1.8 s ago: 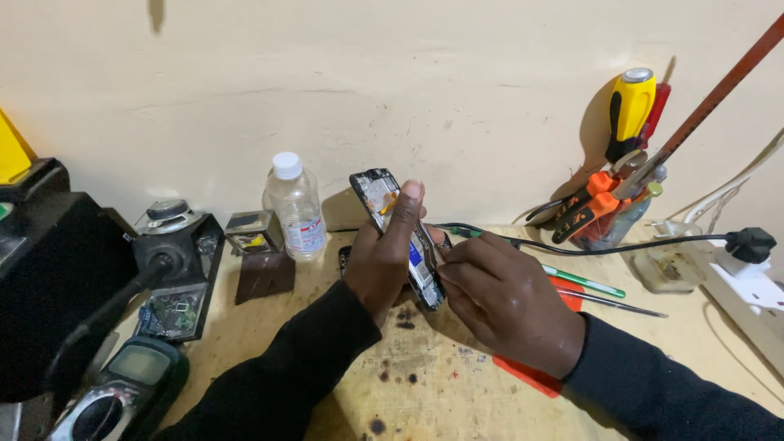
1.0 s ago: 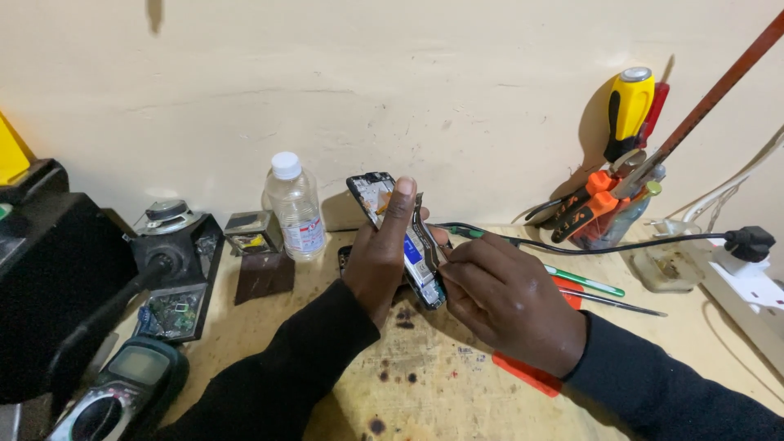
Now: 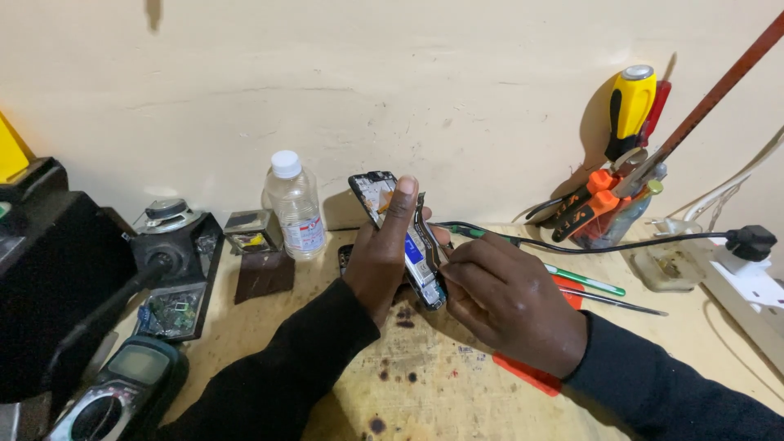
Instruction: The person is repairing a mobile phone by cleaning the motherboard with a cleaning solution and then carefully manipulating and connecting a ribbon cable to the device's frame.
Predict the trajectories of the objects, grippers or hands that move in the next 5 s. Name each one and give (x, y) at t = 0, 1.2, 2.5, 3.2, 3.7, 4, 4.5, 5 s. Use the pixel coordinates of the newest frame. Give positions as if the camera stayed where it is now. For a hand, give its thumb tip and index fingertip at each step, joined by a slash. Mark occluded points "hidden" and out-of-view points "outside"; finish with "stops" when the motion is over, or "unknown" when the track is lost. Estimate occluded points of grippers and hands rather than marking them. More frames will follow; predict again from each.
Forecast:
opened phone frame with battery: (404, 241) (401, 243) (403, 245) (405, 239) (436, 283) (393, 204) (409, 239) (409, 239)
clear plastic bottle with white cap: (295, 208) (295, 208) (295, 208) (295, 208) (295, 201) (263, 186) (485, 115) (485, 206)
black and orange ribbon cable: (425, 235) (421, 238) (421, 242) (422, 234) (426, 217) (427, 208) (426, 236) (422, 230)
left hand: (405, 184)/(434, 210) (393, 179)/(432, 217) (391, 178)/(432, 231) (383, 174)/(436, 217) (398, 185)/(429, 186) (420, 200)/(439, 204) (413, 195)/(419, 209) (407, 194)/(416, 203)
right hand: (441, 286)/(440, 270) (442, 283)/(437, 271) (442, 284)/(436, 269) (450, 252)/(434, 242) (288, 216)/(325, 169) (258, 201)/(285, 175) (479, 165)/(489, 50) (484, 225)/(446, 192)

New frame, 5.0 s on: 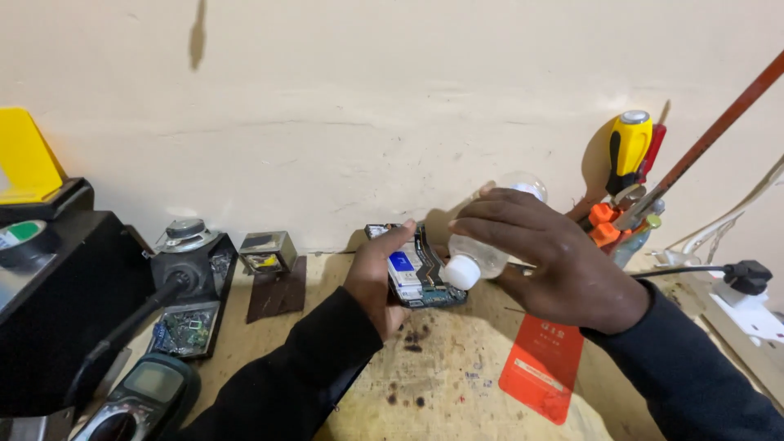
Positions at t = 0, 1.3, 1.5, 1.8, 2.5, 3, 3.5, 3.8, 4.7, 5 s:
opened phone frame with battery: (414, 266) (424, 276) (424, 276) (425, 278) (424, 276) (423, 276) (426, 277) (429, 279) (423, 283) (422, 285)
clear plastic bottle with white cap: (490, 240) (463, 224) (462, 224) (460, 226) (457, 226) (457, 227) (460, 228) (461, 230) (457, 234) (453, 234)
left hand: (414, 223)/(422, 232) (430, 220)/(460, 224) (431, 221)/(461, 222) (433, 223)/(464, 226) (432, 220)/(464, 222) (433, 218)/(461, 223) (432, 218)/(470, 232) (430, 218)/(470, 233) (431, 220)/(461, 226) (437, 220)/(467, 232)
right hand: (488, 256)/(452, 225) (473, 255)/(425, 246) (486, 254)/(425, 249) (480, 262)/(425, 251) (481, 260)/(426, 253) (480, 262)/(426, 249) (481, 248)/(434, 233) (493, 240)/(440, 223) (464, 272)/(421, 249) (455, 279)/(419, 249)

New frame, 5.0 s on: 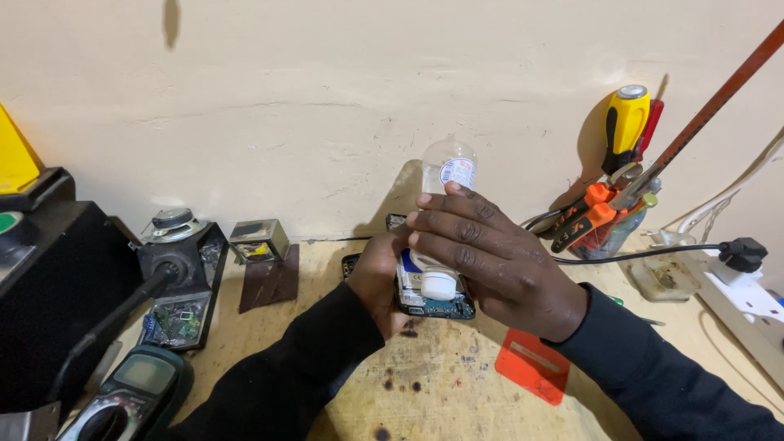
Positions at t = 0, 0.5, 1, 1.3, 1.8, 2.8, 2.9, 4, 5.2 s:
opened phone frame with battery: (416, 274) (417, 275) (438, 270) (442, 280) (446, 287) (406, 246) (405, 245) stops
clear plastic bottle with white cap: (446, 220) (449, 218) (468, 167) (326, 176) (305, 216) (315, 221) stops
black and orange ribbon cable: hidden hidden (452, 264) (454, 283) (455, 285) (424, 247) (424, 245) (414, 241) (417, 241)
left hand: (431, 208)/(462, 219) (435, 209)/(471, 221) (444, 223)/(460, 231) (457, 238)/(465, 266) (456, 239)/(473, 244) (363, 188)/(427, 215) (360, 185)/(424, 215) (377, 189)/(421, 237) (378, 191)/(427, 235)
right hand: (449, 267)/(411, 237) (447, 274)/(412, 240) (455, 200)/(474, 109) (325, 200)/(317, 139) (312, 228)/(307, 170) (438, 296)/(432, 277) (435, 296)/(430, 279) (428, 295)/(428, 281) (432, 292)/(433, 277)

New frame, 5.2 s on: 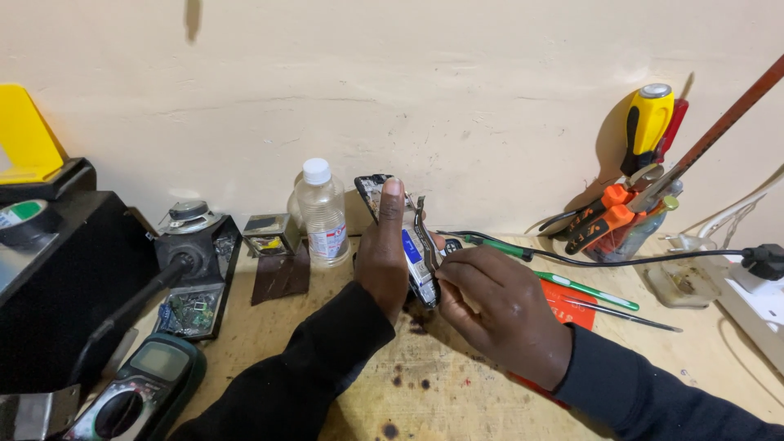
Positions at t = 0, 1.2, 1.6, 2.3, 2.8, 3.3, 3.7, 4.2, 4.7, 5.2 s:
opened phone frame with battery: (408, 244) (416, 240) (420, 246) (417, 247) (418, 248) (420, 246) (430, 248) (426, 243) (415, 237) (427, 236)
black and orange ribbon cable: (424, 236) (435, 236) (442, 243) (442, 243) (444, 244) (445, 244) (457, 257) (495, 254) (501, 353) (501, 353)
left hand: (387, 185)/(434, 231) (382, 178)/(436, 208) (383, 181)/(437, 213) (383, 185)/(439, 219) (388, 182)/(435, 222) (389, 182)/(441, 211) (398, 179)/(458, 231) (428, 185)/(455, 217) (440, 207)/(446, 215) (479, 223)/(467, 225)
right hand: (438, 287)/(439, 272) (467, 268)/(457, 258) (453, 288)/(445, 273) (448, 292)/(440, 278) (448, 294)/(445, 279) (455, 291)/(450, 279) (481, 237)/(471, 228) (510, 225)/(501, 220) (490, 286)/(471, 287) (440, 303)/(452, 231)

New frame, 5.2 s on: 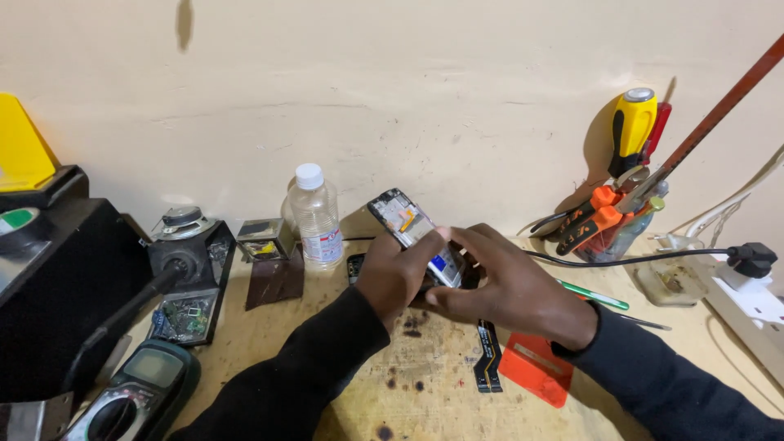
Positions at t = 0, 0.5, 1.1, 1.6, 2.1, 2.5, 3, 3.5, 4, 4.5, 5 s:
opened phone frame with battery: (418, 238) (444, 238) (442, 250) (438, 253) (441, 254) (440, 253) (443, 254) (433, 259) (416, 268) (410, 264) (452, 289)
blue phone motherboard: (355, 266) (391, 275) (391, 286) (389, 285) (390, 286) (383, 295) (379, 301) (378, 313) (391, 366) stops
left hand: (468, 224)/(458, 226) (401, 305)/(392, 257) (381, 297)/(382, 286) (394, 304)/(385, 277) (389, 298)/(380, 277) (387, 298)/(383, 280) (393, 301)/(391, 280) (391, 299)/(395, 302) (410, 360)/(406, 345) (408, 342)/(408, 338) (432, 303)/(428, 308)
right hand: (432, 303)/(443, 232) (471, 285)/(467, 223) (458, 290)/(462, 233) (457, 290)/(461, 235) (460, 290)/(465, 236) (463, 289)/(466, 236) (464, 289)/(467, 239) (459, 295)/(456, 245) (433, 310)/(438, 261) (426, 308)/(433, 261) (481, 317)/(474, 308)

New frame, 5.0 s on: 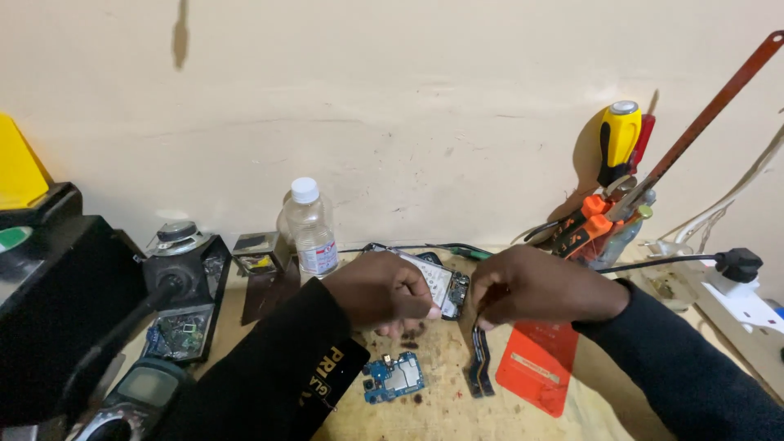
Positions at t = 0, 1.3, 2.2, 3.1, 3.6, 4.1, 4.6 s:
black and orange ribbon cable: (479, 356) (444, 295) (426, 294) stops
left hand: (430, 312)/(427, 318) (467, 283)/(458, 250) (449, 257)/(447, 253) (442, 263)/(447, 264) (441, 263)/(450, 262) (438, 262)/(451, 259) (435, 255)/(439, 260)
right hand: (480, 326)/(472, 317) (460, 257)/(454, 259) (456, 258)/(452, 254) (458, 256)/(450, 262) (460, 256)/(448, 262) (465, 253)/(450, 261) (453, 266)/(449, 269)

